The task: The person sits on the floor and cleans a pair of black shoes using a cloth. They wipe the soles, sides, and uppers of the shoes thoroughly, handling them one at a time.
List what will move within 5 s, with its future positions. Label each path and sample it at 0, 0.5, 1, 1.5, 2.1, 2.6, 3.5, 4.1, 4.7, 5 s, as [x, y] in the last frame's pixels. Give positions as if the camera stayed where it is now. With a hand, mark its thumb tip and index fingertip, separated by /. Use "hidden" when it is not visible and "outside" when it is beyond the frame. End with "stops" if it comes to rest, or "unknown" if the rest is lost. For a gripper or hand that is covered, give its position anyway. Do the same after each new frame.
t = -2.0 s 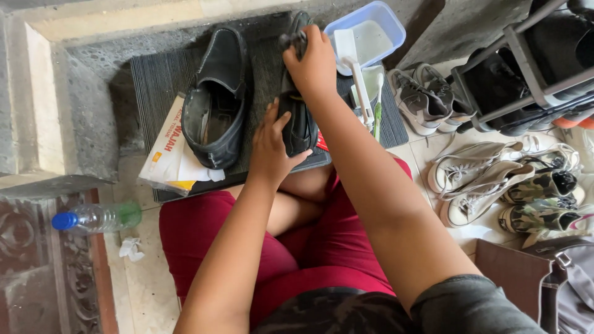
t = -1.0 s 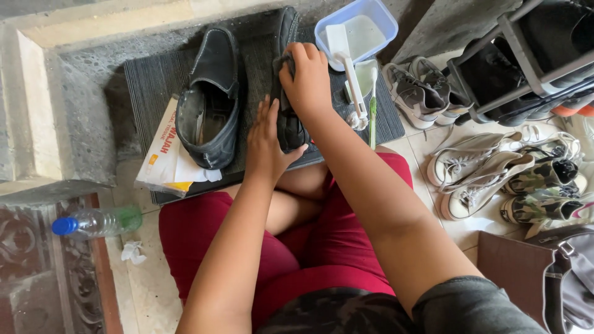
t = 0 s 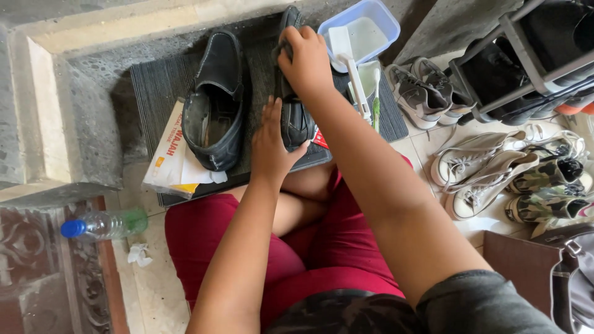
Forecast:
black leather loafer: [293, 83] [295, 79] [297, 84] [296, 82] [293, 79] [290, 79] [273, 84] [277, 78] [270, 87] [276, 93]
dark grey cloth: [283, 53] [293, 127] [295, 158] [302, 149] [302, 107] [297, 100] [307, 115] [335, 50] [267, 31] [272, 36]
left hand: [306, 143]/[278, 101] [292, 139]/[276, 100] [285, 140]/[281, 103] [282, 142]/[282, 101] [302, 146]/[283, 102] [309, 142]/[273, 101] [280, 130]/[244, 120] [306, 107]/[293, 110] [310, 118]/[296, 103] [303, 116]/[297, 106]
right hand: [287, 53]/[285, 42] [293, 130]/[294, 121] [293, 157]/[292, 149] [301, 145]/[304, 139] [302, 107]/[305, 101] [293, 100]/[292, 91] [303, 104]/[303, 90] [337, 37]/[348, 29] [269, 38]/[269, 22] [272, 42]/[275, 27]

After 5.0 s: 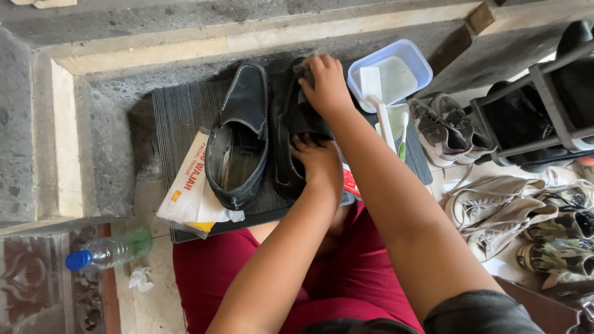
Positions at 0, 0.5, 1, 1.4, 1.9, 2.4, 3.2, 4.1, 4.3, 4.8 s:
black leather loafer: [299, 128] [297, 123] [296, 127] [296, 124] [303, 126] [302, 127] [300, 128] [303, 125] [304, 128] [311, 124]
dark grey cloth: [303, 74] [307, 132] [306, 68] [300, 132] [315, 82] [320, 97] [313, 107] [298, 115] [306, 127] [352, 147]
left hand: [326, 155]/[319, 143] [321, 163]/[314, 144] [323, 159]/[312, 142] [327, 155]/[323, 153] [327, 153]/[326, 149] [327, 151]/[325, 147] [322, 155]/[324, 152] [323, 154]/[321, 153] [326, 157]/[324, 155] [330, 149]/[322, 145]
right hand: [302, 81]/[307, 65] [301, 135]/[300, 121] [307, 72]/[313, 61] [292, 138]/[290, 127] [317, 96]/[318, 84] [321, 102]/[320, 92] [315, 111]/[317, 101] [298, 117]/[297, 106] [303, 130]/[304, 118] [354, 139]/[357, 131]

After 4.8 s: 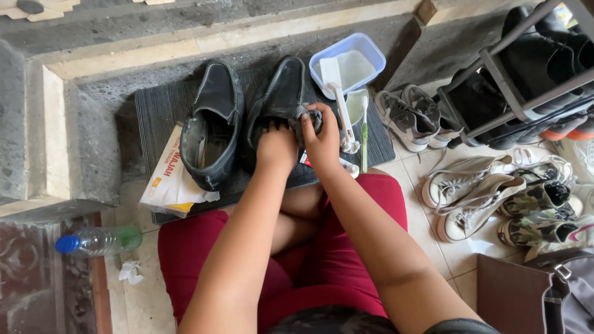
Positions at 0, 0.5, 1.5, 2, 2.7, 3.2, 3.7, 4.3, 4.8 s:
dark grey cloth: [307, 122] [316, 128] [303, 145] [291, 120] [296, 148] [305, 125] [304, 144] [296, 140] [292, 124]
left hand: [296, 131]/[289, 129] [289, 122]/[285, 119] [262, 134]/[251, 134] [271, 144]/[261, 146] [269, 143]/[264, 147] [271, 144]/[261, 142] [271, 144]/[260, 141] [271, 143]/[262, 143] [272, 143]/[259, 139]
right hand: [308, 114]/[310, 106] [318, 118]/[322, 111] [295, 143]/[293, 131] [283, 121]/[284, 114] [285, 150]/[283, 143] [300, 119]/[301, 112] [300, 139]/[301, 134] [287, 138]/[287, 132] [283, 125]/[282, 117]

